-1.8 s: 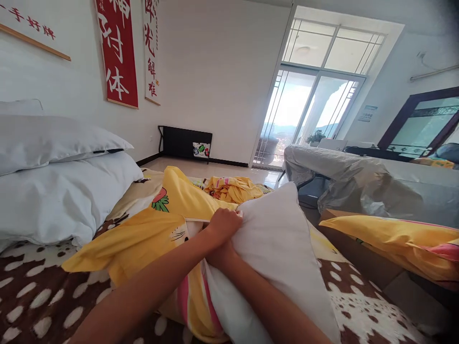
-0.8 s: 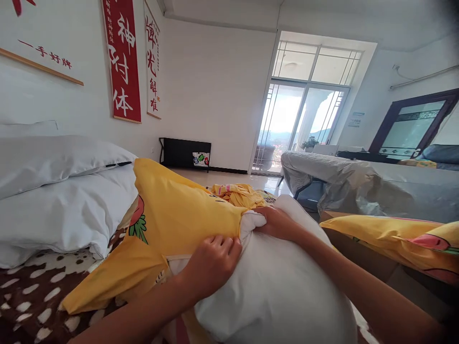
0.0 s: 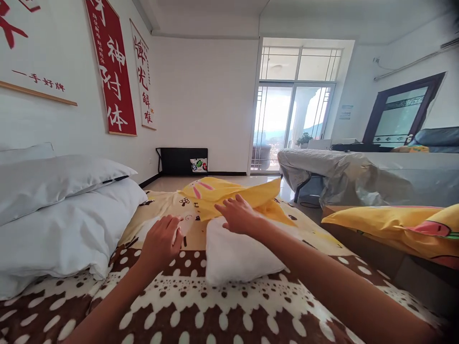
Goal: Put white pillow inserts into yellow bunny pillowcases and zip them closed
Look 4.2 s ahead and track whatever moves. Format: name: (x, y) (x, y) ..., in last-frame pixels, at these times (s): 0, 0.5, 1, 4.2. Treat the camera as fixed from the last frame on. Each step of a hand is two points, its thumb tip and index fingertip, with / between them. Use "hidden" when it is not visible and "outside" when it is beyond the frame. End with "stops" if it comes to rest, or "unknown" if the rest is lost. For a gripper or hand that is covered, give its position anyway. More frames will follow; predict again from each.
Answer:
white pillow insert: (240, 250) (235, 253) (218, 248) (223, 268)
yellow bunny pillowcase: (233, 196) (219, 201) (217, 202) (209, 220)
left hand: (179, 228)/(184, 222) (206, 256)/(204, 257) unknown
right hand: (224, 221)/(219, 208) (259, 224)/(262, 223) (251, 216)/(253, 209) (295, 219)/(294, 219)

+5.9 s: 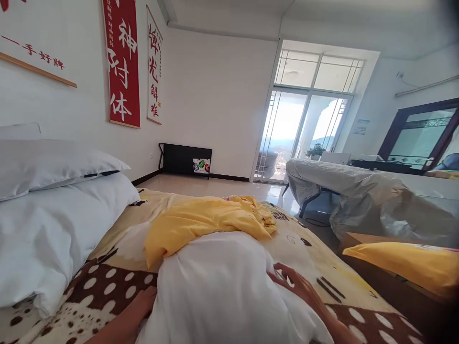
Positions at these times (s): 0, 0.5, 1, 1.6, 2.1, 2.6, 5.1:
white pillow insert: (222, 291) (217, 218) (210, 257) (205, 270) (211, 274) (210, 275) (208, 257)
left hand: (159, 326)/(171, 300) (156, 188)/(153, 205) (202, 232)/(205, 241) (210, 238)/(196, 252) (215, 231)/(211, 243) (219, 238)/(218, 247) unknown
right hand: (272, 274)/(273, 265) (274, 213)/(262, 205) (222, 247)/(228, 255) (221, 231)/(227, 250) (214, 244)/(219, 257) (209, 253)/(214, 258) (181, 275)/(191, 245)

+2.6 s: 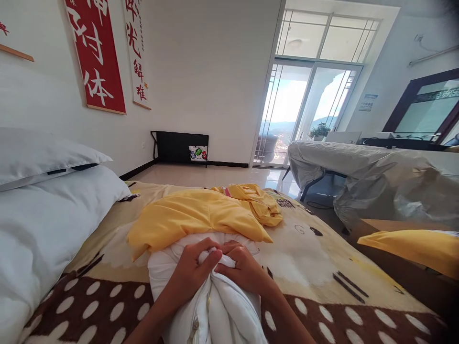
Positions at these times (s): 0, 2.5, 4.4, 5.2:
white pillow insert: (212, 296) (208, 269) (217, 316) outside
yellow bunny pillowcase: (195, 216) (195, 216) (188, 231) (178, 242)
right hand: (209, 269)/(216, 270) (174, 297)/(185, 258) (238, 264)/(216, 261) (252, 333)/(210, 315)

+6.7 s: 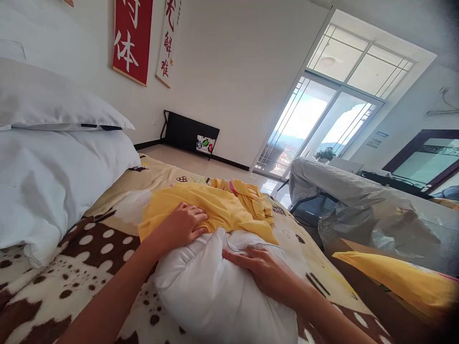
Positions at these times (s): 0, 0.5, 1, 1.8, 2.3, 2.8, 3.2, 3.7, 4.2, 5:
white pillow insert: (226, 291) (226, 289) (226, 287) (251, 264) (259, 266) (249, 268) (248, 274) (229, 281) (223, 282) (231, 266)
yellow bunny pillowcase: (204, 208) (194, 206) (197, 207) (207, 196) (206, 202) (200, 205) stops
left hand: (207, 230)/(210, 222) (201, 222)/(204, 214) (214, 228)/(209, 235) (214, 222)/(214, 231) (238, 251)/(234, 254) (217, 240)/(213, 243) (210, 238)/(215, 231) (198, 242)/(204, 239) (194, 228)/(201, 220) (213, 235)/(216, 235)

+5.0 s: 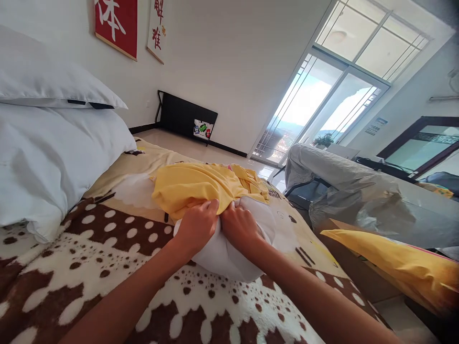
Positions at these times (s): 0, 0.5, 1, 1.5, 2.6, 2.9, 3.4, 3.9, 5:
white pillow insert: (229, 241) (239, 241) (234, 243) (236, 238) (238, 240) (236, 251) (239, 259) (207, 269) (208, 295)
yellow bunny pillowcase: (201, 187) (206, 182) (204, 184) (203, 185) (206, 190) (207, 189) (203, 192) (198, 191) (182, 193)
left hand: (213, 213)/(216, 213) (215, 218)/(217, 204) (196, 204)/(198, 207) (205, 210)/(206, 219) (224, 219)/(224, 222) (216, 215)/(219, 215) (196, 225)/(196, 232) (190, 213)/(193, 210) (196, 218)/(199, 218)
right hand: (228, 214)/(225, 216) (252, 217)/(247, 208) (217, 249)/(213, 216) (223, 217)/(225, 216) (214, 219)/(211, 218) (217, 245)/(215, 221) (306, 240)/(301, 213) (215, 252)/(213, 247) (221, 266)/(213, 273)

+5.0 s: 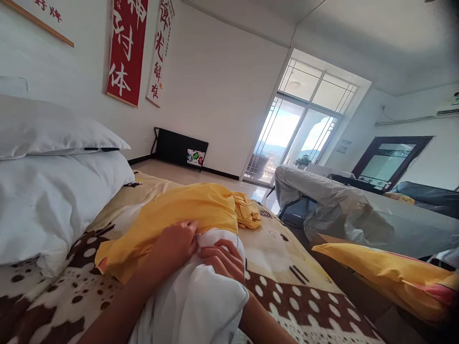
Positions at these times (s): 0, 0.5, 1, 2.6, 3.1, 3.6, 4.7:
white pillow insert: (201, 291) (189, 292) hidden (180, 254) (207, 230) (227, 210) hidden
yellow bunny pillowcase: (179, 218) (183, 217) (188, 216) (178, 205) (181, 201) (205, 180) (226, 200)
right hand: (210, 267)/(205, 276) (196, 242)/(196, 246) unknown

